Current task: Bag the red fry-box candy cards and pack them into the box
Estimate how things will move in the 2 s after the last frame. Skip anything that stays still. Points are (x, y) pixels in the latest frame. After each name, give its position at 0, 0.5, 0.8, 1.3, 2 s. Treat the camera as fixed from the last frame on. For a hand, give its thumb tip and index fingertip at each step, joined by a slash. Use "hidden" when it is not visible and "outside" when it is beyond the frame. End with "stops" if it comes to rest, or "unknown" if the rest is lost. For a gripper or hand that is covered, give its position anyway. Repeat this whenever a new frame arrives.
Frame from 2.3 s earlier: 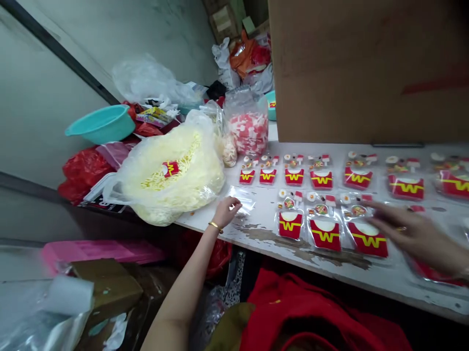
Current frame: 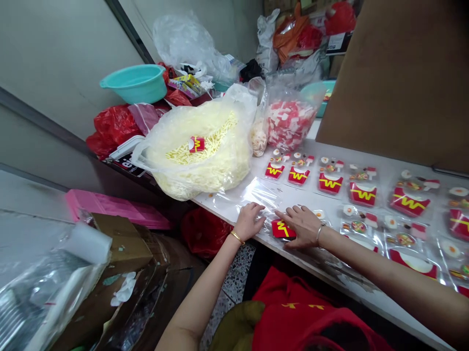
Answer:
clear plastic bag: (242, 207) (246, 204) (255, 203) (255, 209) (249, 225)
left hand: (265, 217)/(266, 210) (267, 215)/(268, 216) (272, 226)/(274, 213) (257, 226)/(255, 230) (274, 226)/(278, 217)
right hand: (285, 247)/(276, 213) (287, 250)/(275, 209) (280, 248)/(275, 212) (276, 241)/(272, 210) (283, 231)/(282, 213)

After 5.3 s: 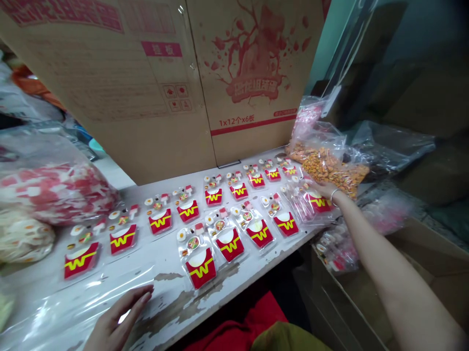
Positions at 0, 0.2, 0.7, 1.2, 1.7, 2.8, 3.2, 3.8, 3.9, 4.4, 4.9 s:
red fry-box candy card: (198, 258) (198, 258) (198, 258) (193, 278) (151, 312) outside outside outside outside outside outside
clear plastic bag: hidden hidden (68, 342) outside outside outside outside outside outside hidden hidden
left hand: (146, 302)/(151, 291) (132, 311)/(138, 300) (134, 309)/(129, 312) (109, 348)/outside (101, 350)/outside outside outside outside (112, 342)/(115, 339) (134, 287)/(131, 293) (95, 295)/(96, 293)

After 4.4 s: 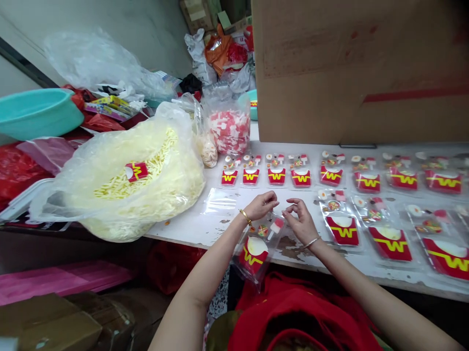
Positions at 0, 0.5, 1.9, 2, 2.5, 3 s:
red fry-box candy card: (259, 246) (260, 213) stops
red fry-box candy card: (339, 220) (339, 220) (285, 233) (282, 234) (277, 234) (273, 228)
clear plastic bag: (257, 250) (258, 214) stops
clear plastic bag: (224, 203) (224, 203) (230, 210) (232, 205) (239, 203) (233, 216)
left hand: (279, 203)/(274, 205) (251, 194)/(250, 194) (261, 222)/(260, 224) (263, 224)/(262, 226) (252, 226)/(256, 216) (255, 240)/(253, 246)
right hand: (284, 210)/(286, 200) (328, 246)/(330, 235) (287, 251)/(271, 213) (288, 254)/(268, 215) (280, 252)/(267, 216) (270, 241)/(264, 211)

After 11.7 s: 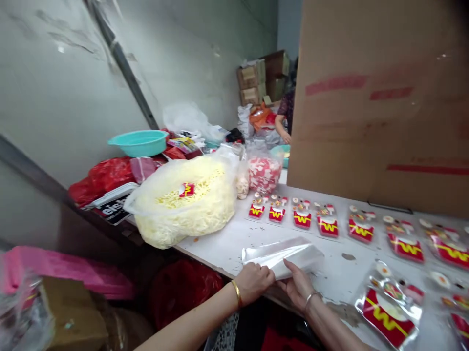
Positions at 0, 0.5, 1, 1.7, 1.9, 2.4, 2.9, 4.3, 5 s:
red fry-box candy card: (388, 307) (388, 307) (393, 306) (362, 289) (360, 290) (361, 290) (357, 287) (343, 276) (329, 281)
stack of clear plastic bags: (282, 257) (283, 251) (275, 246) (275, 246) (275, 246) (270, 248) (272, 242) (268, 246) (268, 246)
left hand: (269, 282)/(271, 275) (257, 261)/(262, 257) (244, 255)/(258, 243) (293, 262)/(295, 252) (285, 272)/(291, 253) (266, 261)/(274, 258) (270, 238)/(271, 238) (295, 249)/(293, 250) (305, 253)/(303, 253)
right hand: (281, 257)/(282, 255) (302, 291)/(294, 290) (425, 337)/(376, 287) (368, 309)/(347, 267) (366, 308)/(348, 268) (362, 308)/(345, 268) (360, 305)/(340, 264) (341, 291)/(332, 252) (328, 298)/(313, 257)

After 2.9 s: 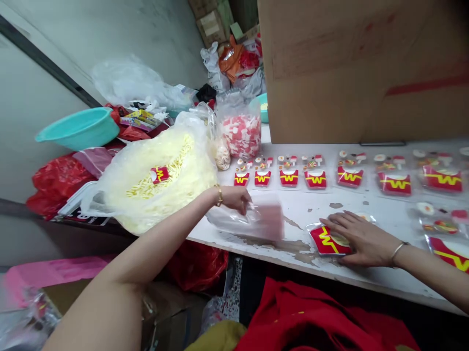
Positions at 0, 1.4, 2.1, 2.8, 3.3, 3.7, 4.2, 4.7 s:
red fry-box candy card: (339, 237) (325, 231) (312, 237) (307, 232) (313, 233) (321, 234) (324, 236) (306, 249)
clear plastic bag: hidden (258, 211) (261, 206) (266, 206) (283, 231) (292, 244) (307, 243) (306, 254)
left hand: (245, 215)/(247, 214) (277, 215)/(276, 217) (286, 220)/(285, 219) (277, 231)/(275, 237) (306, 249)/(302, 252) (308, 246)/(307, 227) (310, 234)/(306, 232) (348, 215)/(341, 216)
right hand: (340, 256)/(322, 222) (322, 250)/(313, 213) (310, 257)/(295, 221) (300, 246)/(295, 215) (308, 249)/(301, 216) (330, 242)/(345, 208) (373, 232)/(361, 223) (346, 231)/(342, 233)

